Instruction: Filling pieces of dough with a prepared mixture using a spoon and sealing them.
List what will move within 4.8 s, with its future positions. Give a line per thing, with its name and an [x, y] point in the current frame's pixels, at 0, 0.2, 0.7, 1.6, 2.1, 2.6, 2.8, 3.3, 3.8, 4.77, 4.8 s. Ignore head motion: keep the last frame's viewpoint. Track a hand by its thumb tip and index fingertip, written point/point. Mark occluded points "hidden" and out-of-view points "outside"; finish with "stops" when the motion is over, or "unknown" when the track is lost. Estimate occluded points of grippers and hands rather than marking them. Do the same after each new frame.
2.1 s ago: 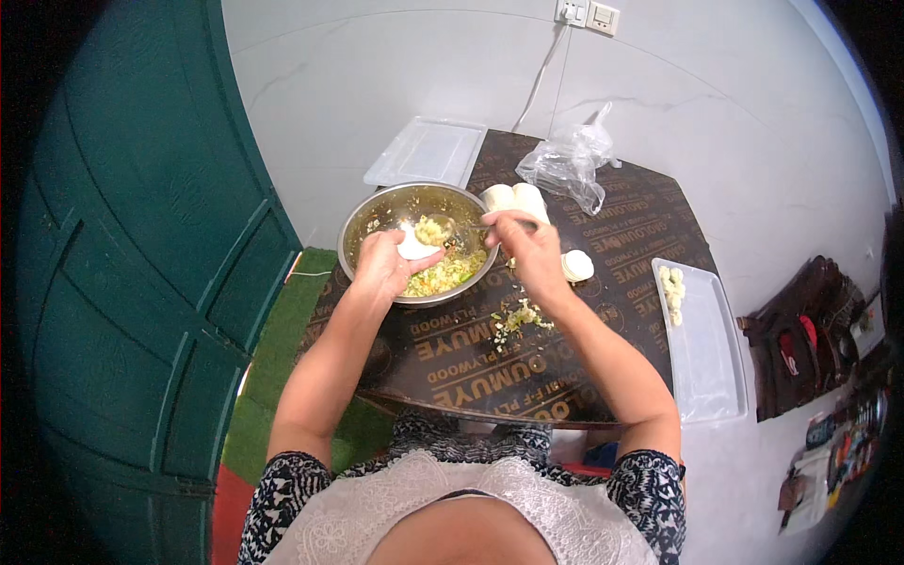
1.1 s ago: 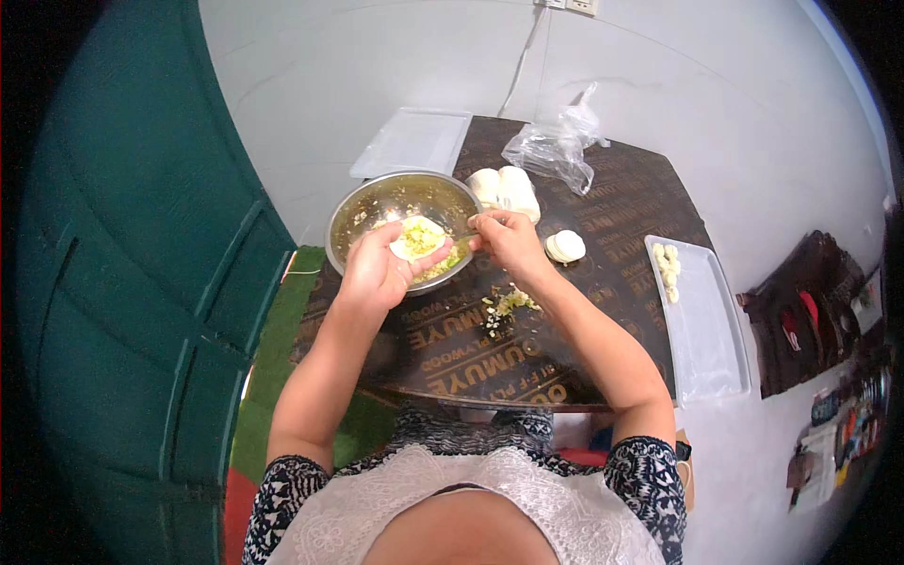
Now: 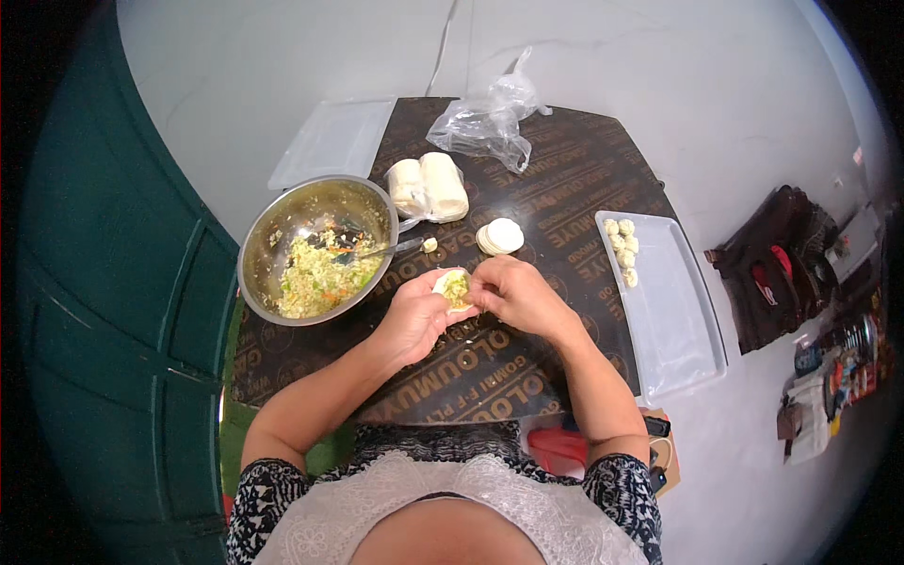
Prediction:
round white dumpling wrapper with filling: [453, 290] [453, 291] [455, 298] [450, 290] [451, 296] [453, 294] [450, 291] [449, 299] [445, 310] stops
left hand: [452, 302]/[465, 272] [444, 308]/[463, 273] [447, 311]/[463, 278] [440, 311]/[458, 270] [449, 311]/[464, 282] [446, 304]/[463, 277] [436, 281]/[456, 274] [443, 286]/[457, 282] [448, 296]/[451, 292] stops

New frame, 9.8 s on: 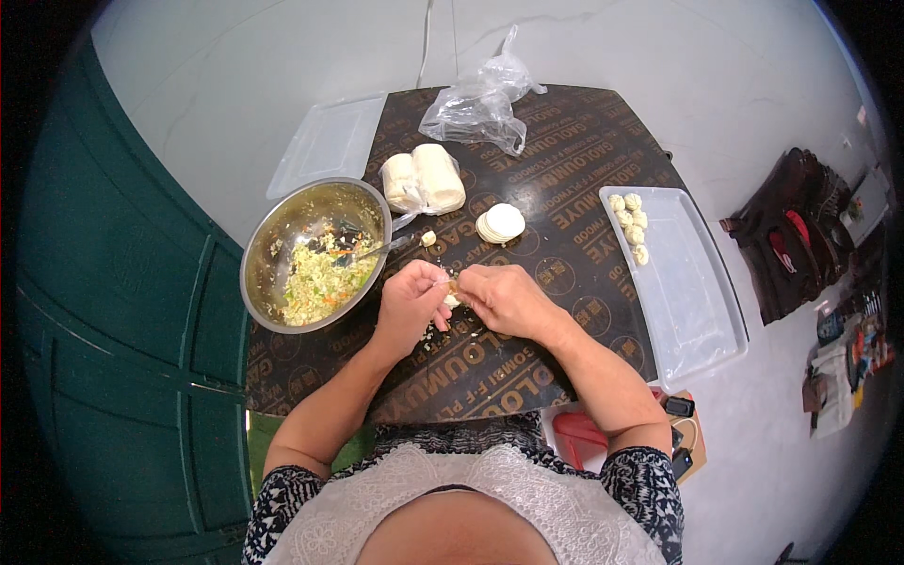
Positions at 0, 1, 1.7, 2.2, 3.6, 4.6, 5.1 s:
left hand: [445, 284]/[444, 283] [441, 280]/[449, 278] [439, 277]/[445, 271] [442, 280]/[450, 274] [448, 290]/[453, 267] [443, 290]/[451, 279] [440, 285]/[447, 265]
right hand: [462, 297]/[470, 293] [464, 293]/[473, 288] [464, 282]/[472, 278] [461, 291]/[468, 284] [463, 287]/[472, 275] [461, 303]/[468, 294] [463, 285]/[477, 280]

